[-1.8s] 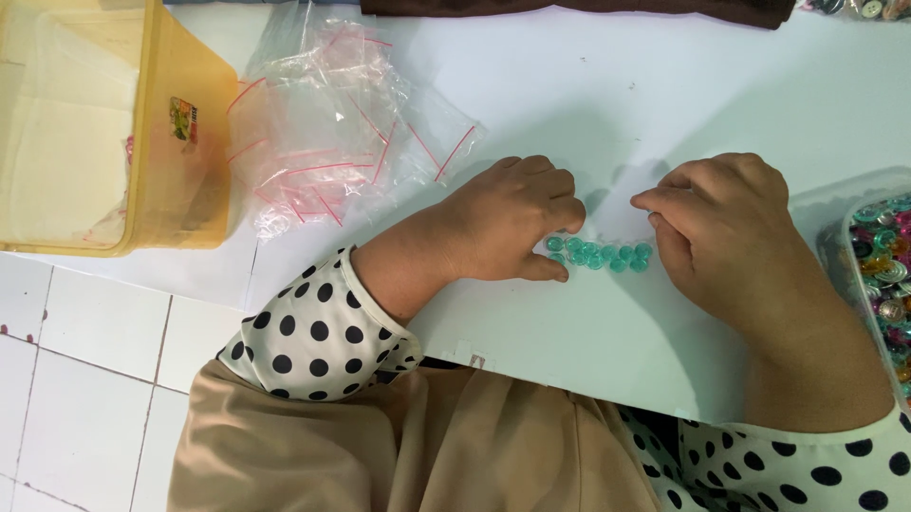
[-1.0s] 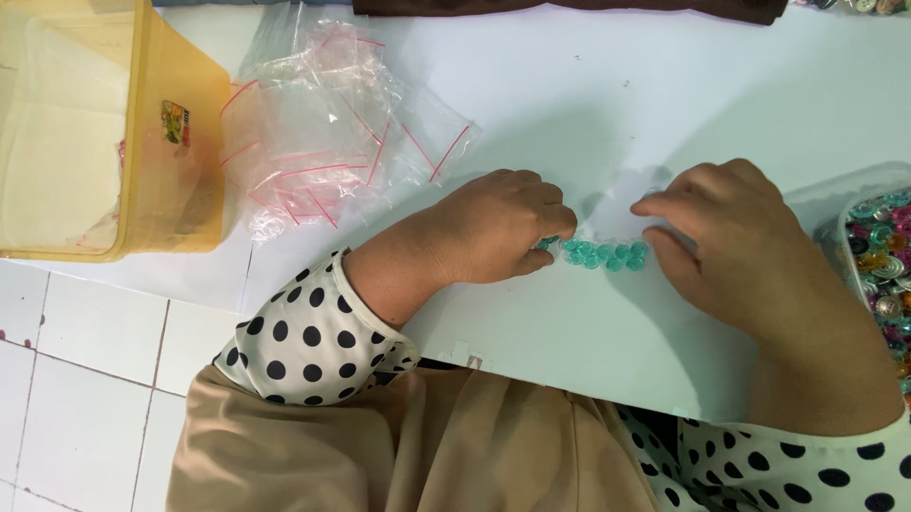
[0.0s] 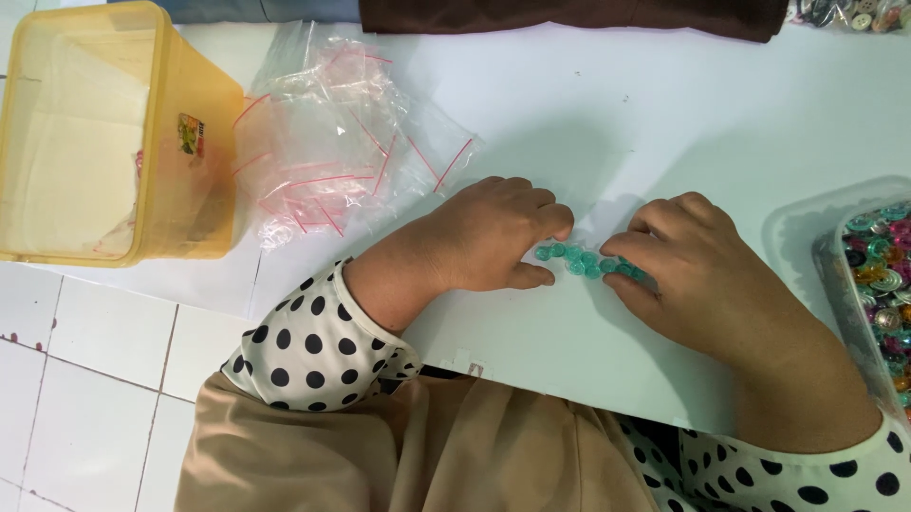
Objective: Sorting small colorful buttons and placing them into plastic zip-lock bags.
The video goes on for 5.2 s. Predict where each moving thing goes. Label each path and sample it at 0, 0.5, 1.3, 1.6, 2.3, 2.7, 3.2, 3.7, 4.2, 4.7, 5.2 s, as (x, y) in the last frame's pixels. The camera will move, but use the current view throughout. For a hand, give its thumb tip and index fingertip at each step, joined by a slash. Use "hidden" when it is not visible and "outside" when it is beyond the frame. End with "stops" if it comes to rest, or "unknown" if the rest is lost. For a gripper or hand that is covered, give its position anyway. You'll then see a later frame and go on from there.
left hand: (543, 279)/(554, 238) (531, 250)/(532, 242) (614, 243)/(616, 241) (619, 247)/(630, 232) (557, 235)/(576, 252) (536, 240)/(585, 268) (538, 237)/(573, 263) (527, 232)/(575, 253) (525, 229)/(572, 251) (536, 224)/(579, 243) (537, 227)/(579, 242)
right hand: (616, 277)/(603, 255) (659, 228)/(639, 204) (629, 232)/(613, 221) (637, 232)/(633, 228) (876, 266)/(905, 227) (639, 254)/(604, 269) (653, 247)/(610, 255) (667, 245)/(618, 248) (690, 249)/(636, 248) (619, 315)/(623, 250) (648, 286)/(639, 240)

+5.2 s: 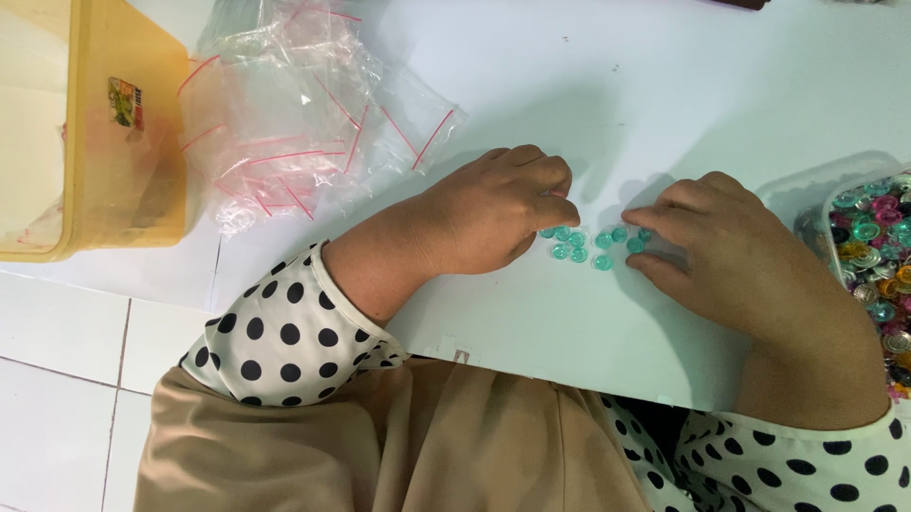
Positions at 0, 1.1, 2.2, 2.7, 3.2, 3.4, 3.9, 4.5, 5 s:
small clear zip-lock bag with red strip: (417, 124) (417, 124) (406, 159) (647, 174) (606, 182) (587, 176) (589, 176) (565, 158) (568, 161)
left hand: (524, 206)/(567, 222) (567, 269)/(570, 221) (431, 315)/(415, 247) (603, 191)/(686, 97) (607, 196)/(655, 113) (595, 197)/(634, 96) (609, 214)/(631, 111) (595, 192)/(595, 111) (591, 204)/(593, 118)
right hand: (635, 265)/(626, 219) (634, 220)/(631, 179) (433, 182)/(433, 158) (663, 134)/(644, 162) (613, 172)/(612, 166) (610, 172)/(610, 159) (615, 180)/(604, 165) (644, 205)/(641, 191) (628, 251)/(633, 237)

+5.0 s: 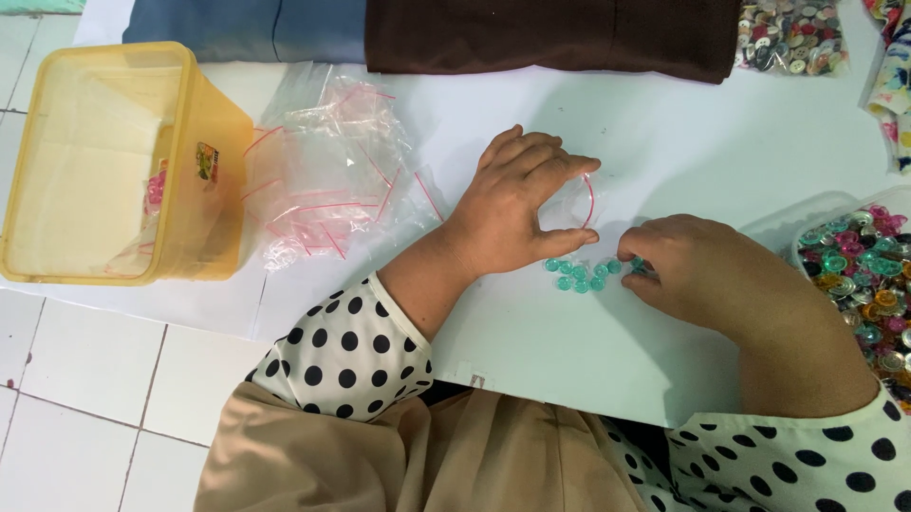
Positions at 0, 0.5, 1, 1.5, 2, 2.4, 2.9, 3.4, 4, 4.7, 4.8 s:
small clear zip-lock bag with red strip: (572, 203) (578, 220) (539, 155) (560, 182) (586, 220) (555, 185) (565, 204) (577, 234) (548, 180) (548, 194) (559, 201)
bunch of translucent teal buttons: (587, 273) (587, 273) (587, 273) (587, 273) (587, 273) (574, 275) (571, 273) (569, 270) (561, 275) (549, 207) (553, 215)
left hand: (594, 239)/(591, 168) (599, 256)/(604, 186) (567, 178)/(561, 114) (583, 212)/(588, 148) (603, 261)/(620, 192) (573, 215)/(584, 157) (585, 240)/(593, 177) (597, 275)/(612, 207) (576, 209)/(573, 144) (576, 221)/(578, 159) (582, 230)/(591, 166)
right hand: (631, 284)/(635, 272) (628, 222)/(636, 218) (631, 253)/(625, 245) (630, 249)/(615, 253) (645, 224)/(644, 217) (607, 295)/(598, 289) (599, 294)/(606, 294) (622, 230)/(611, 227) (568, 276)/(579, 280) (598, 245)/(597, 251) (629, 232)/(620, 239)

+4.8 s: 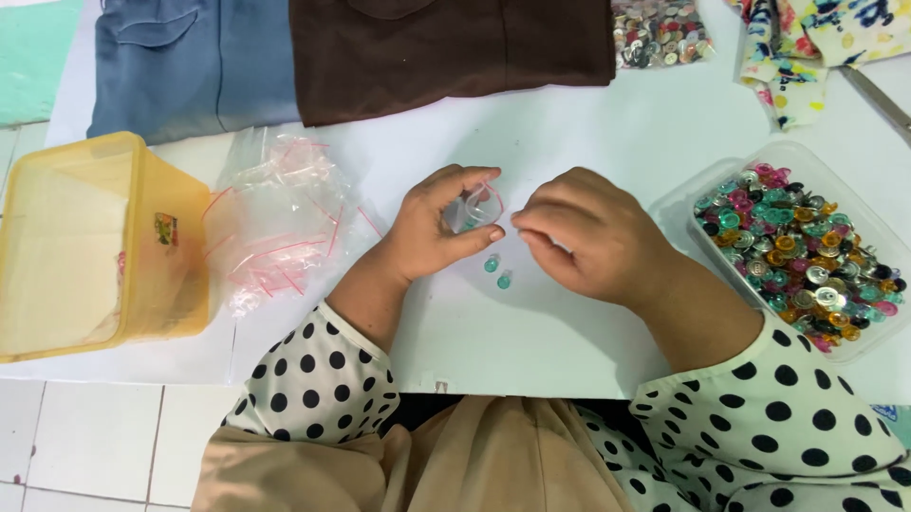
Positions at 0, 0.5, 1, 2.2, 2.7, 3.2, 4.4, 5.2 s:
small clear zip-lock bag with red strip: (475, 209) (488, 222) (451, 184) (496, 244) (478, 214) (512, 194) (500, 188) (531, 217)
bunch of translucent teal buttons: (471, 222) (477, 236) hidden (473, 249) (467, 221) (491, 209) (504, 216) (518, 206)
left hand: (502, 231)/(496, 174) (517, 249)/(512, 188) (479, 204)/(464, 151) (518, 277)/(519, 211) (497, 229)/(486, 182) (507, 210)/(503, 167) (508, 216)/(508, 196) (473, 214)/(498, 215)
right hand: (526, 224)/(520, 231) (535, 211)/(517, 213) (484, 297)/(480, 275) (539, 238)/(529, 236) (492, 267)/(507, 227) (519, 215)/(530, 209) (531, 216)/(530, 184) (568, 203)/(548, 204)

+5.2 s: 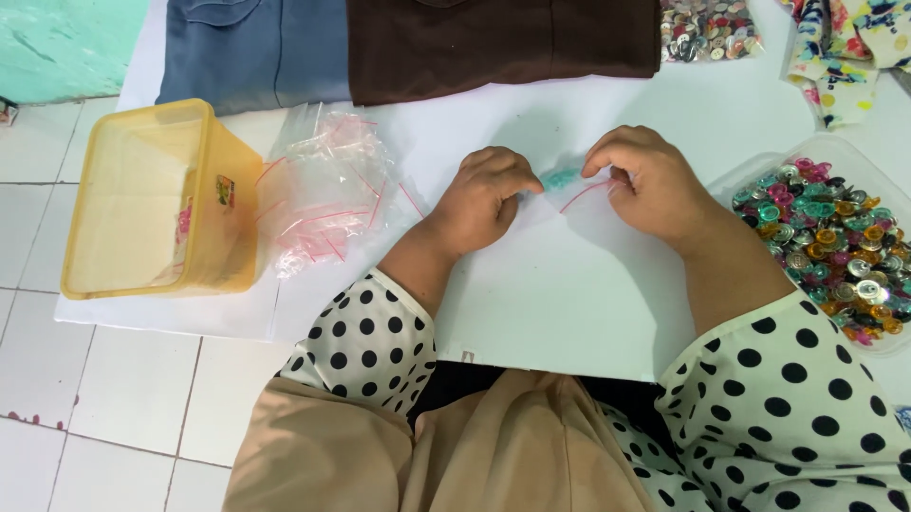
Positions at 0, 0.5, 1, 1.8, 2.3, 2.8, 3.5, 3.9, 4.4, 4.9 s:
small clear zip-lock bag with red strip: (572, 192) (574, 213) (563, 211) (555, 212) stops
left hand: (513, 188)/(539, 189) (535, 213)/(548, 217) (553, 234)/(559, 231) (525, 267)/(533, 240) (528, 270)/(542, 236) (528, 264)/(543, 238) (525, 264)/(542, 239) (517, 252)/(535, 241) stops
right hand: (610, 179)/(591, 178) (616, 169)/(598, 173) (577, 211)/(577, 205) (579, 224)/(577, 213) (568, 218)/(566, 195) (576, 233)/(576, 212) (574, 230)/(570, 214) (567, 220)/(578, 209) (580, 237)/(581, 224) (550, 239)/(551, 228)

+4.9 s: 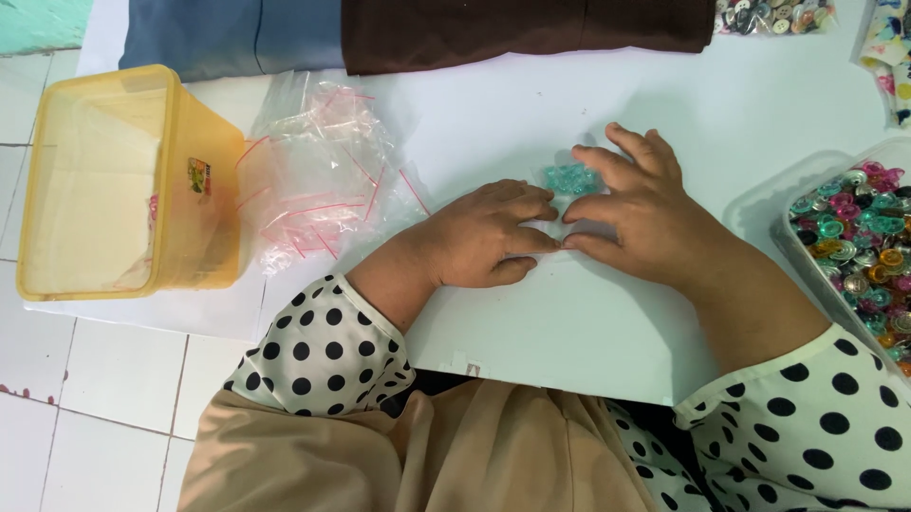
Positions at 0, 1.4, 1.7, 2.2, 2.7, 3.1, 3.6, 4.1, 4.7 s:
small clear zip-lock bag with red strip: (572, 209) (571, 212) (567, 214) (537, 325) (503, 430) outside outside outside (78, 186)
bunch of translucent teal buttons: (571, 179) (566, 180) (561, 183) (529, 299) (497, 403) (466, 453) outside outside (69, 187)
left hand: (534, 258)/(559, 249) (529, 265)/(549, 251) (530, 277)/(547, 251) (522, 402)/(527, 369) (488, 484)/(480, 472) outside outside outside (55, 191)/(4, 159)
right hand: (571, 244)/(572, 229) (601, 226)/(601, 217) (587, 233)/(584, 217) (569, 383)/(565, 353) (549, 470)/(538, 456) outside outside (413, 508)/(414, 508) (96, 174)/(84, 171)

